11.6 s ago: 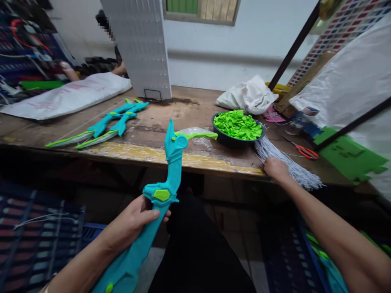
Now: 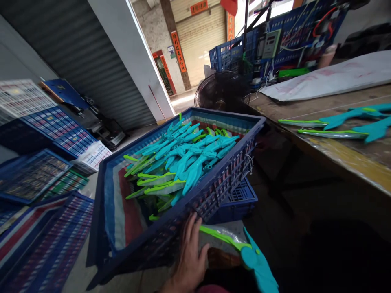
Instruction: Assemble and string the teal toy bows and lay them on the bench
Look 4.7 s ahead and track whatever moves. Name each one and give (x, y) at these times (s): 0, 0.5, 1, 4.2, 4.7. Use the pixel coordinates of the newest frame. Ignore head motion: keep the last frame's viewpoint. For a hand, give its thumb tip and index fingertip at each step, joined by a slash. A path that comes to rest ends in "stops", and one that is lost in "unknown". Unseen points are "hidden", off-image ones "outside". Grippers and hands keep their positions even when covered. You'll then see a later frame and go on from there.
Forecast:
teal toy bow with green tips: hidden (278, 267) outside hidden hidden
left hand: (202, 240)/(201, 218) (228, 226)/(225, 220) (284, 228)/(289, 225) unknown

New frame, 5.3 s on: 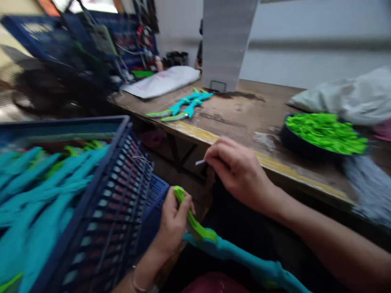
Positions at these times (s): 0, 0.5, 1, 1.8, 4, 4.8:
teal toy bow with green tips: (272, 272) (233, 249) (235, 248) (238, 250) (258, 251) (252, 261)
white string: (200, 162) (168, 193) (169, 196) (168, 199) (206, 190) (271, 232)
left hand: (183, 192)/(181, 199) (173, 197)/(173, 203) (175, 199)/(175, 201) (176, 205)/(175, 205) (194, 179)/(196, 179) (193, 189)/(195, 193)
right hand: (210, 158)/(207, 165) (174, 190)/(173, 198) (176, 192)/(174, 200) (174, 193)/(172, 202) (209, 156)/(203, 163) (196, 194)/(194, 186)

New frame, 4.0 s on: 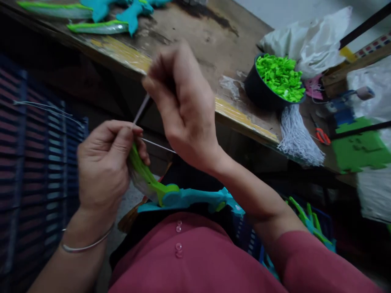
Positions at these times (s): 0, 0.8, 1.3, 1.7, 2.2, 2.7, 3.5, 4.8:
teal toy bow with green tips: (217, 199) (209, 207) (210, 207) (198, 207) (201, 205) (200, 204) (198, 203) (228, 204)
white string: (156, 145) (232, 180) (247, 182) (225, 174) (230, 176) (231, 177) (226, 179) (162, 173)
left hand: (136, 130)/(141, 131) (138, 146)/(143, 151) (140, 148)/(145, 153) (139, 149)/(146, 157) (138, 147)/(145, 156) (145, 147)/(148, 156) (148, 145)/(147, 159) (153, 151)/(151, 166)
right hand: (152, 81)/(142, 96) (139, 151)/(132, 140) (138, 151)/(134, 153) (148, 148)/(148, 155) (143, 146)/(148, 153) (149, 143)/(151, 149) (159, 141)/(156, 151) (177, 158)/(178, 164)

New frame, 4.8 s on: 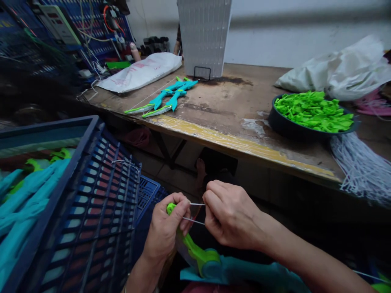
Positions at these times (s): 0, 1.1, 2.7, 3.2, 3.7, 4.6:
teal toy bow with green tips: (272, 274) (200, 103) (192, 91) stops
white string: (195, 221) (169, 106) hidden hidden hidden hidden
teal toy bow with green tips: hidden hidden outside outside (208, 147) (211, 188)
small green plastic cap: hidden hidden hidden hidden (287, 114) (218, 191)
left hand: (188, 200)/(186, 213) (136, 114)/(141, 115) outside outside (207, 131)/(200, 121) (214, 173)/(208, 166)
right hand: (208, 207)/(209, 213) (240, 147)/(242, 142) unknown

